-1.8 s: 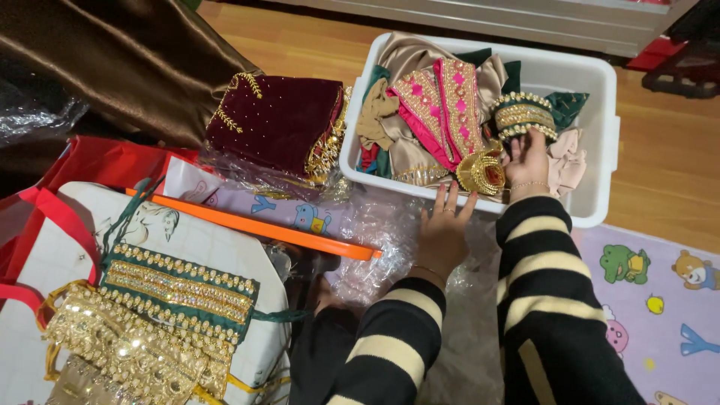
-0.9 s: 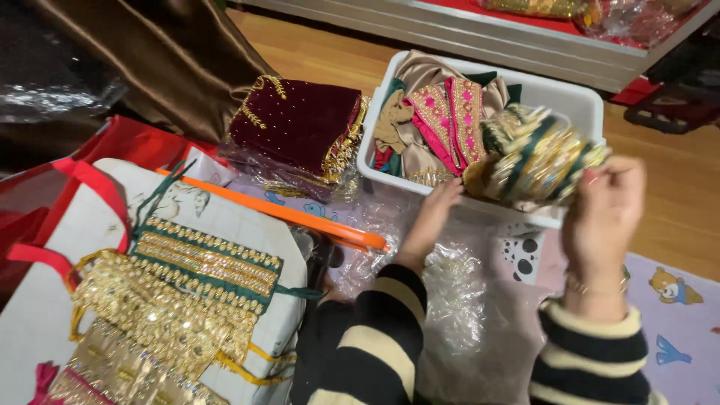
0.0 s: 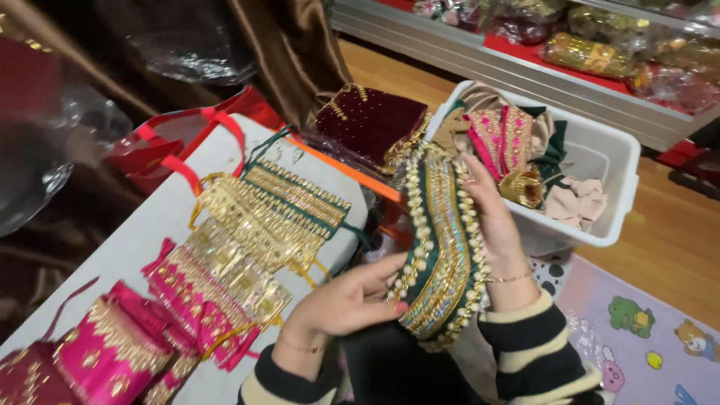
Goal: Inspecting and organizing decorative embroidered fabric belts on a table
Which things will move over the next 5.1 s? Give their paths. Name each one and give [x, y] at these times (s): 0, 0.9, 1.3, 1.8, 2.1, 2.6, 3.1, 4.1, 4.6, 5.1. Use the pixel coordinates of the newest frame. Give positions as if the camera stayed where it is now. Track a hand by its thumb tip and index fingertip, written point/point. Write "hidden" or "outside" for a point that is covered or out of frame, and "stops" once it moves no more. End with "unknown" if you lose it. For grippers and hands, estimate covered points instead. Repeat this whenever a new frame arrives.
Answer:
green belt with gold embroidery and pearl edging: [443, 242] outside [136, 354] [155, 351] [91, 312] [152, 345] [160, 349] [139, 351] [145, 343] [111, 334]
left hand: [402, 312]/[427, 259] outside/[52, 336] [118, 376]/[92, 338] outside/[4, 346] [37, 355]/outside [96, 348]/[42, 308] [103, 358]/[62, 302] [36, 354]/[75, 311] [102, 334]/[68, 306] [13, 350]/[9, 317]
right hand: [468, 189]/[462, 158] outside [132, 362]/[142, 308] [218, 360]/[236, 349] [202, 362]/[192, 346] [163, 313]/[142, 286] [170, 329]/[147, 304] [147, 331]/[134, 297] [151, 324]/[150, 281] [201, 374]/[197, 347]

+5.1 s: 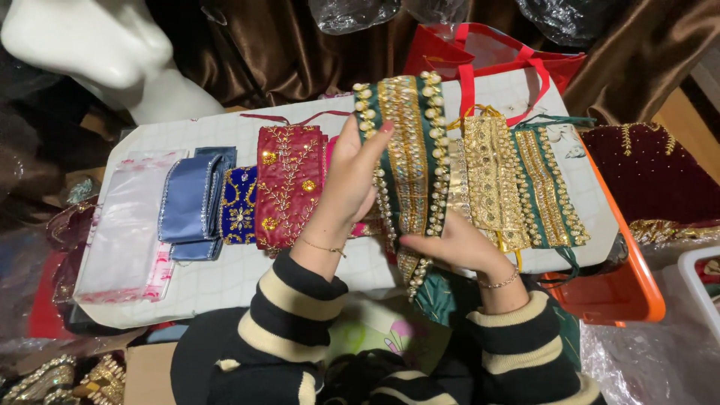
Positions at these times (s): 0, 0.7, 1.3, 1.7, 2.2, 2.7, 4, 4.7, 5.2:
green belt with gold embroidery and pearl edging: [407, 163] [342, 170] [339, 230] [340, 215] [380, 155] [425, 147] [437, 159] [449, 156] [422, 125]
left hand: [405, 124]/[393, 96] [285, 137]/[301, 112] [268, 209]/[282, 191] [275, 195]/[299, 165] [344, 137]/[338, 114] [413, 126]/[408, 110] [431, 126]/[415, 112] [430, 139]/[413, 135] [408, 122]/[399, 98]
right hand: [406, 243]/[408, 221] [463, 303]/[438, 254] [558, 151]/[584, 141] [512, 90]/[499, 95] [453, 165]/[439, 142] [457, 149]/[438, 155] [453, 154]/[469, 138] [457, 150]/[461, 134] [505, 144]/[494, 150]

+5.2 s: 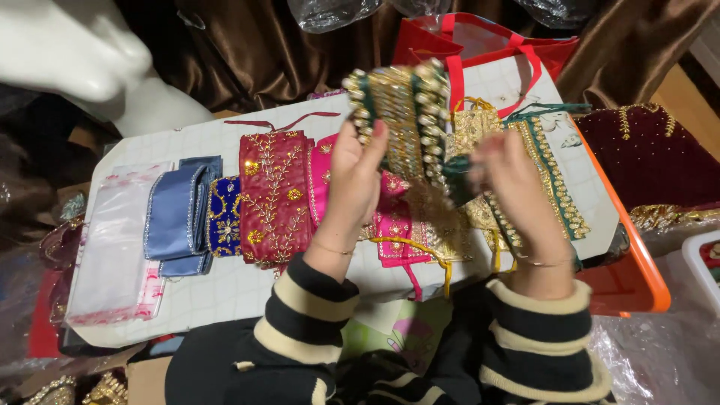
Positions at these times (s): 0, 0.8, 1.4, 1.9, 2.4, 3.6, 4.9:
green belt with gold embroidery and pearl edging: [403, 126] [398, 221] [459, 268] [363, 320] [405, 245] [400, 191] [409, 197]
left hand: [386, 125]/[378, 101] [346, 206]/[360, 165] [426, 258]/[449, 233] [275, 336]/[323, 309] [275, 272]/[320, 204] [370, 165]/[365, 146] [384, 165]/[373, 161]
right hand: [488, 141]/[480, 146] [519, 196]/[561, 194] [560, 276]/[555, 240] [475, 281]/[467, 271] [533, 146]/[549, 89] [426, 230]/[432, 183] [432, 208]/[430, 191]

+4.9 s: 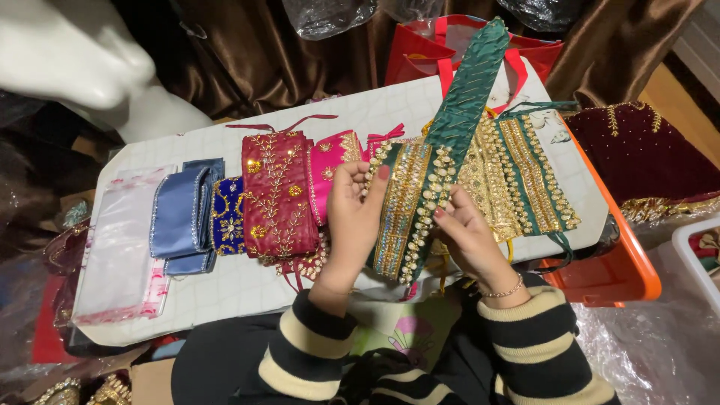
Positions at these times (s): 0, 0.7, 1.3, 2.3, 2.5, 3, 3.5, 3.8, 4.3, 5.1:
green belt with gold embroidery and pearl edging: [409, 197] [437, 191] [425, 191] [446, 173] [440, 186] [439, 166] [441, 170] [457, 163] [447, 180] [461, 159]
left hand: [384, 166]/[373, 163] [422, 237]/[393, 168] [410, 189]/[402, 164] [420, 225]/[419, 157] [411, 214]/[427, 171] [431, 180]/[405, 144] [434, 173]/[401, 133] [426, 208]/[401, 202] [438, 178]/[410, 174] [406, 153]/[418, 169]
right hand: [432, 208]/[429, 190] [448, 183]/[480, 140] [494, 187]/[461, 217] [456, 182]/[462, 155] [468, 184]/[455, 175] [458, 179]/[477, 158] [458, 187]/[452, 181] [479, 179]/[488, 173] [467, 189]/[483, 180] [471, 197]/[496, 155]

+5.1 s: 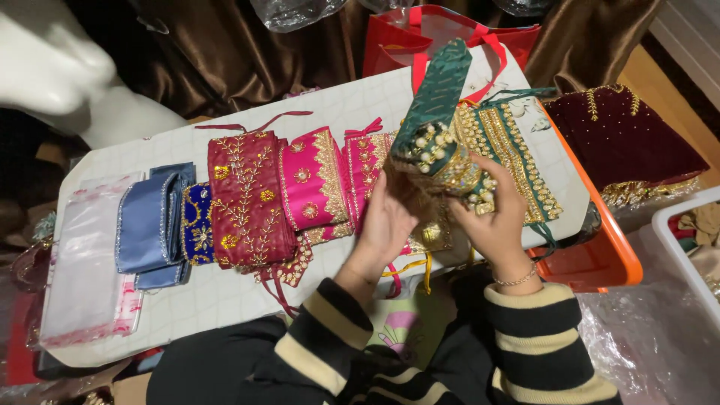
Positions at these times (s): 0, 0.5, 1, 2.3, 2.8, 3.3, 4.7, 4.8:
green belt with gold embroidery and pearl edging: [441, 158] [431, 164] [417, 166] [453, 136] [444, 134] [421, 143] [447, 206] [453, 211]
left hand: [382, 155]/[398, 168] [378, 174]/[418, 171] [407, 153]/[378, 178] [392, 132]/[428, 135] [439, 139]/[423, 138] [394, 148]/[398, 147] [430, 204]/[419, 191] [452, 201]/[433, 188]
right hand: [453, 195]/[476, 152] [454, 156]/[465, 141] [443, 151]/[454, 142] [440, 172]/[464, 148] [455, 148]/[460, 159] [479, 145]/[449, 162] [454, 209]/[483, 156] [472, 219]/[479, 171]

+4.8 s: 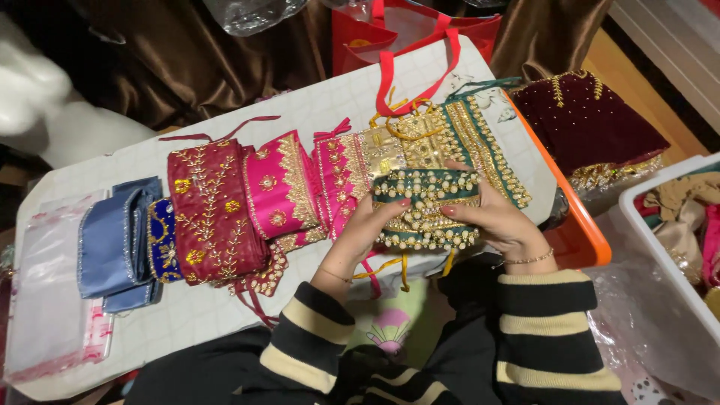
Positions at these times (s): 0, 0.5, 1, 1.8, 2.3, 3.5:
green belt with gold embroidery and pearl edging: [425, 209] [478, 162] [499, 149] [506, 145] [493, 141] [502, 147]
left hand: [423, 200]/[406, 187] [463, 124]/[461, 135] [490, 125]/[455, 133] [514, 143]/[511, 120] [502, 151]/[503, 123] [492, 233]/[501, 202]
right hand: [445, 216]/[450, 167] [498, 197]/[470, 161] [510, 152]/[523, 127] [518, 160]/[526, 133] [513, 160]/[520, 135] [529, 202]/[519, 185]

